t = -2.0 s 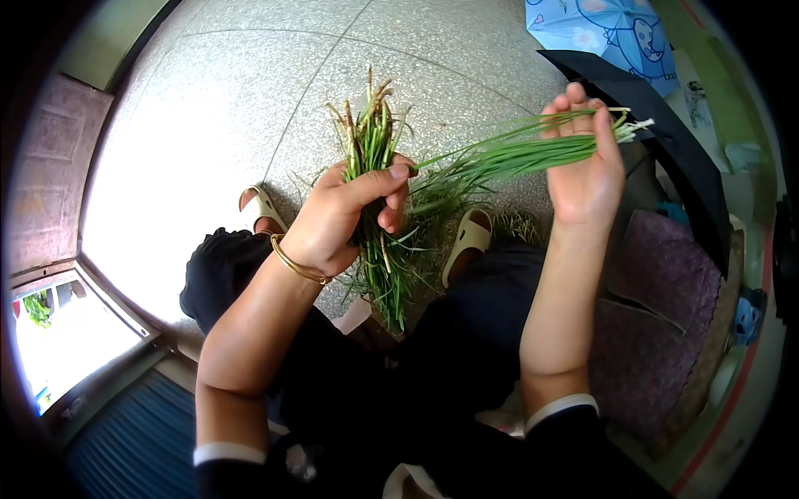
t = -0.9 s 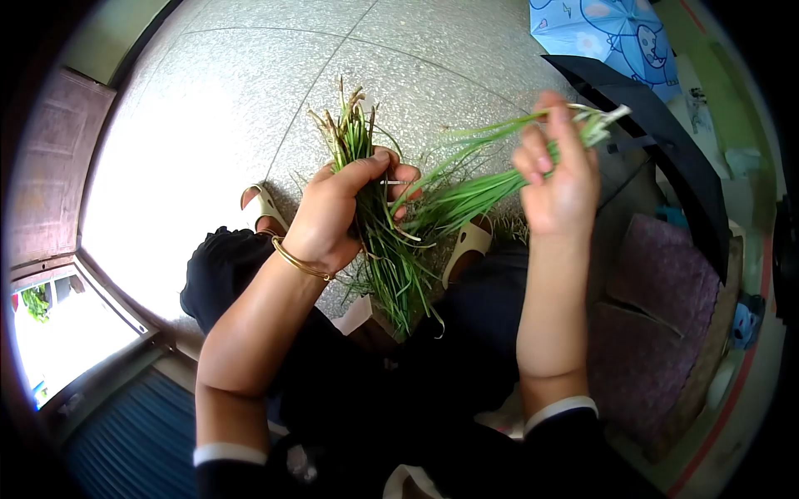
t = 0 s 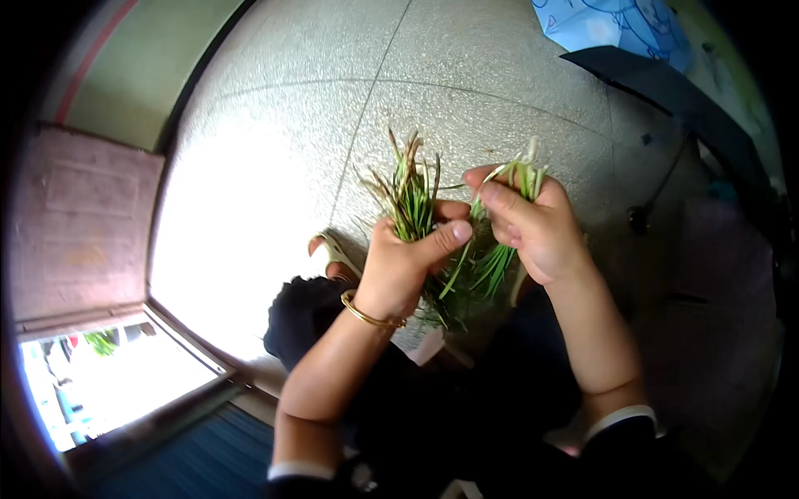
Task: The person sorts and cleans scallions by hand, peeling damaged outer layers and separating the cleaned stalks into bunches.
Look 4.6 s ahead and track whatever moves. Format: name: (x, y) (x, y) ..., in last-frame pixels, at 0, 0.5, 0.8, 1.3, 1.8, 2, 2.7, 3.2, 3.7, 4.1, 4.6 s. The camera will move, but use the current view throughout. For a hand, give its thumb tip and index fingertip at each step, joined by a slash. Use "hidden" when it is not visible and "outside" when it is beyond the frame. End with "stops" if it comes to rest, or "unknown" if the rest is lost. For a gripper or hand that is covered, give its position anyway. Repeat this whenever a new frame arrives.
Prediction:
bunch of scallions with brown roots: (417, 227) (410, 223) (405, 223) (417, 229) (430, 230) (431, 232) (430, 239) (437, 251) (432, 244) (416, 230) (436, 237)
bunch of peeled white-tipped scallions: (512, 225) (519, 228) (566, 202) (521, 247) (521, 247) (521, 246) (538, 235) (542, 245) (588, 196) (526, 235) (505, 243)
left hand: (466, 227)/(460, 213) (448, 231)/(445, 228) (447, 231)/(439, 223) (439, 237)/(447, 243) (446, 237)/(457, 253) (445, 240)/(454, 257) (452, 255)/(456, 252) (461, 275)/(466, 274) (463, 259)/(456, 270) (463, 242)/(450, 227) (478, 268)/(471, 212)
right hand: (486, 188)/(470, 185) (479, 201)/(481, 210) (538, 167)/(545, 172) (470, 249)/(467, 236) (471, 245)/(471, 237) (474, 238)/(472, 235) (493, 235)/(486, 214) (493, 243)/(498, 230) (581, 159)/(576, 162) (481, 230)/(478, 214) (464, 225)/(462, 215)

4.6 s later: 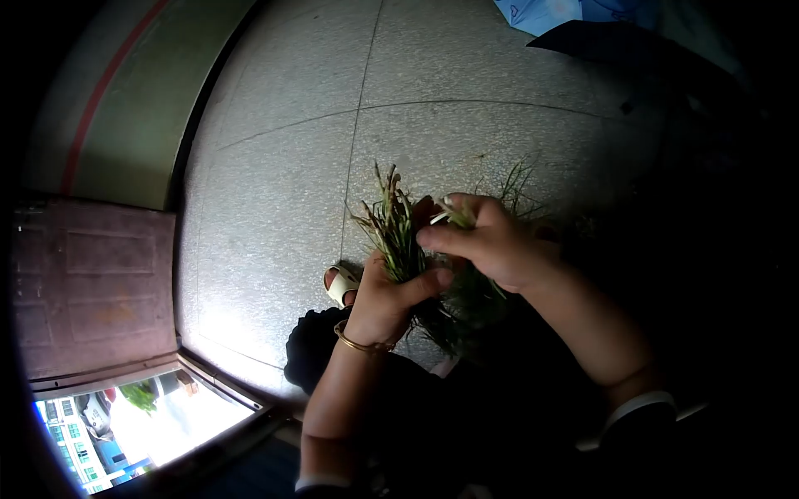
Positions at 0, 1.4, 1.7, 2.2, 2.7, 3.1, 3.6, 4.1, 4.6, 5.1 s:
bunch of scallions with brown roots: (403, 256) (384, 250) (387, 248) (389, 249) (393, 248) (392, 250) (393, 251) (374, 241) (349, 236) (349, 239)
bunch of peeled white-tipped scallions: (469, 249) (495, 222) (480, 229) (509, 200) (471, 243) (479, 224) (477, 238) (508, 207) (505, 213) (503, 218)
left hand: (444, 278)/(435, 226) (411, 243)/(408, 257) (425, 249)/(425, 241) (429, 250)/(428, 247) (416, 249)/(421, 257) (420, 248)/(425, 264) (421, 261)/(430, 259) (398, 233)/(406, 238) (370, 221)/(376, 242) (375, 226)/(379, 229)
right hand: (425, 240)/(424, 231) (466, 186)/(490, 201) (440, 225)/(437, 220) (490, 156)/(495, 166) (438, 229)/(434, 232) (462, 195)/(463, 206) (437, 234)/(434, 230) (479, 197)/(478, 193) (466, 216)/(456, 200) (471, 226)/(455, 199)

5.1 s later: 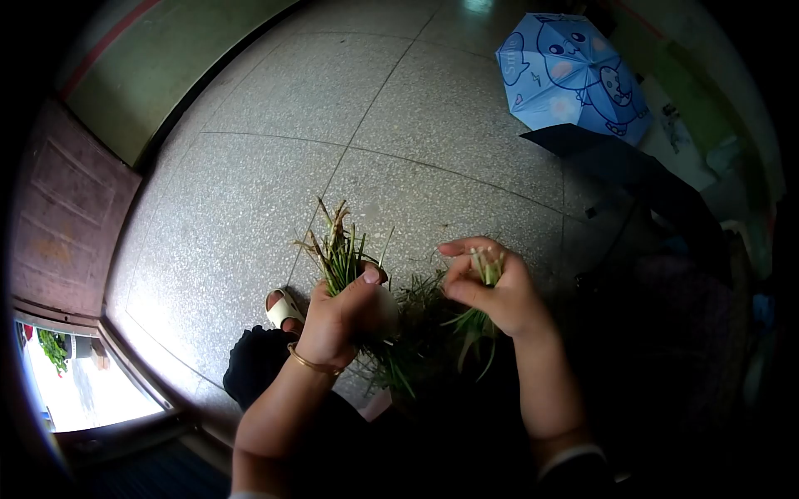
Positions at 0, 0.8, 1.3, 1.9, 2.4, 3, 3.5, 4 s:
bunch of scallions with brown roots: (346, 277) (382, 294) (394, 301) (330, 294) (334, 295) (367, 299) stops
bunch of peeled white-tipped scallions: (483, 293) (488, 282) (458, 301) (506, 287) (501, 283) (436, 309) (480, 291) (430, 310)
left hand: (375, 272)/(374, 276) (403, 290)/(415, 292) (415, 306)/(417, 303) (337, 247)/(330, 271) (349, 255)/(342, 269) (405, 292)/(400, 294) stops
right hand: (455, 294)/(448, 269) (495, 229)/(477, 226) (434, 278)/(427, 267) (517, 233)/(510, 240) (510, 228)/(501, 232) (412, 279)/(413, 281) (464, 251)/(464, 257) (418, 270)/(399, 269)

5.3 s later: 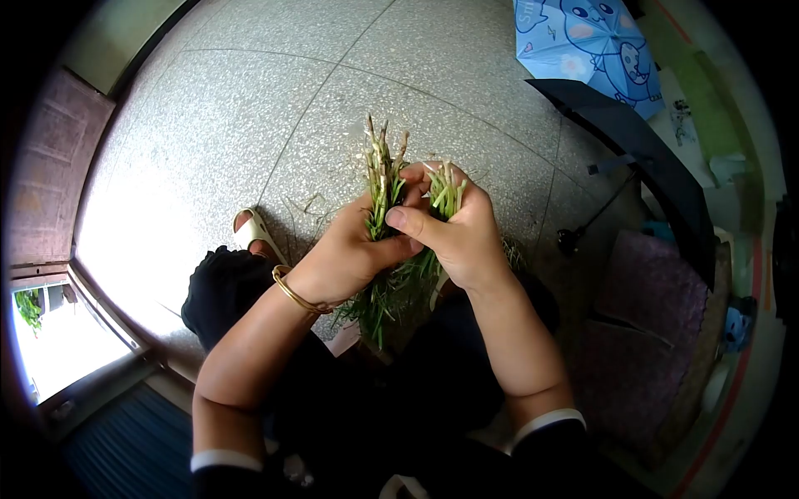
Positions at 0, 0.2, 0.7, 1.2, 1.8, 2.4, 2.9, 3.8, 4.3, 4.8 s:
bunch of scallions with brown roots: (381, 218) (382, 223) (381, 221) (375, 219) (358, 216) (360, 221) (371, 221) (374, 228) (349, 221) (354, 201)
bunch of peeled white-tipped scallions: (439, 225) (437, 226) (447, 217) (455, 216) (453, 212) (533, 188) (474, 224) (503, 209) (515, 219) (451, 234)
left hand: (417, 247)/(420, 204) (416, 251)/(420, 209) (416, 220)/(422, 201) (401, 206)/(408, 207) (365, 169)/(392, 173) (367, 175)/(386, 183) (397, 207)/(406, 190) (410, 223)/(419, 209) (384, 191)/(391, 183) (403, 199)/(399, 192)
right hand: (392, 216)/(401, 179) (391, 215)/(399, 183) (423, 182)/(418, 184) (453, 167)/(437, 166) (466, 169)/(441, 167) (497, 171)/(524, 160) (451, 207)/(452, 190) (566, 154)/(556, 159) (512, 180)/(508, 174) (417, 210)/(425, 208)

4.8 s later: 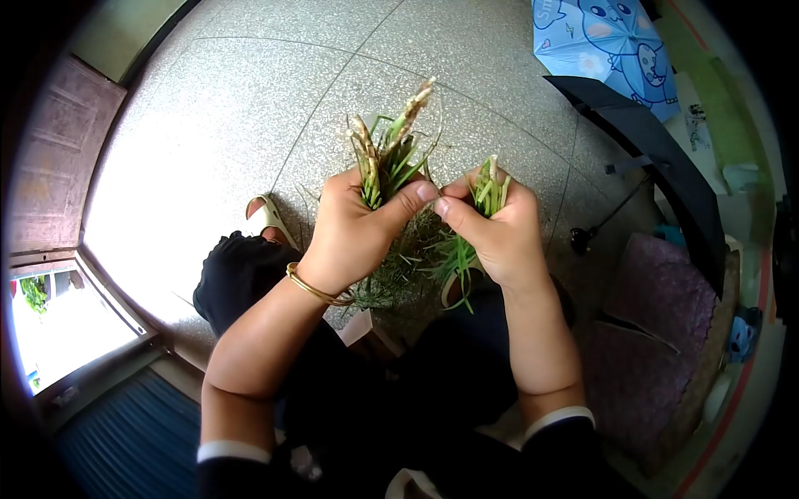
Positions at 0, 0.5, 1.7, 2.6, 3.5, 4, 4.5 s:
bunch of scallions with brown roots: (380, 190) (351, 181) (385, 200) (383, 206) (378, 203) (383, 208) (376, 209)
bunch of peeled white-tipped scallions: (477, 227) (497, 232) (476, 219) (483, 222) (549, 205) (490, 228) (539, 214)
left hand: (431, 190)/(425, 182) (408, 167)/(396, 165) (431, 193)/(431, 203) (411, 174)/(417, 203) (417, 185)/(413, 202) (438, 213)/(432, 208) (430, 207)/(424, 205)
right hand: (443, 202)/(451, 200) (488, 190)/(474, 183) (454, 187)/(453, 193) (466, 197)/(455, 164) (543, 164)/(551, 154) (461, 206)/(455, 200) (540, 169)/(546, 179)

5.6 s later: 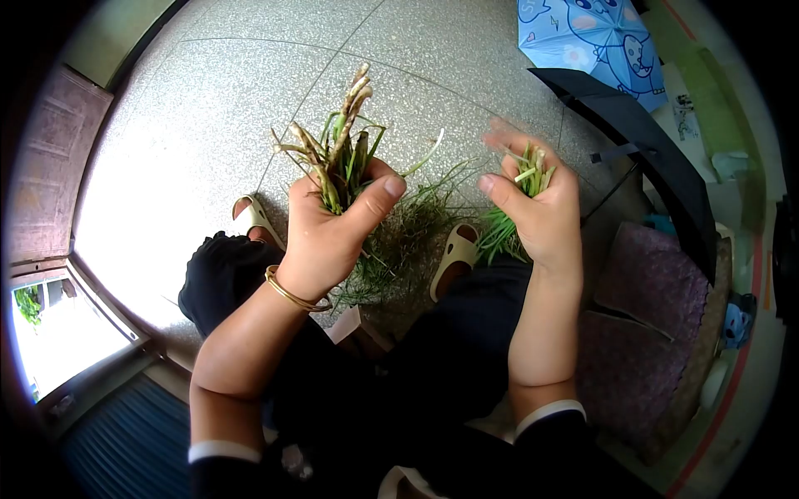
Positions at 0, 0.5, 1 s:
bunch of scallions with brown roots: (343, 193) (341, 189) (367, 206)
bunch of peeled white-tipped scallions: (519, 203) (496, 198) (508, 199)
left hand: (397, 184)/(391, 187) (395, 183)/(393, 183) (416, 204)/(416, 187)
right hand: (489, 178)/(489, 151) (457, 184)/(453, 160) (590, 132)/(572, 129)

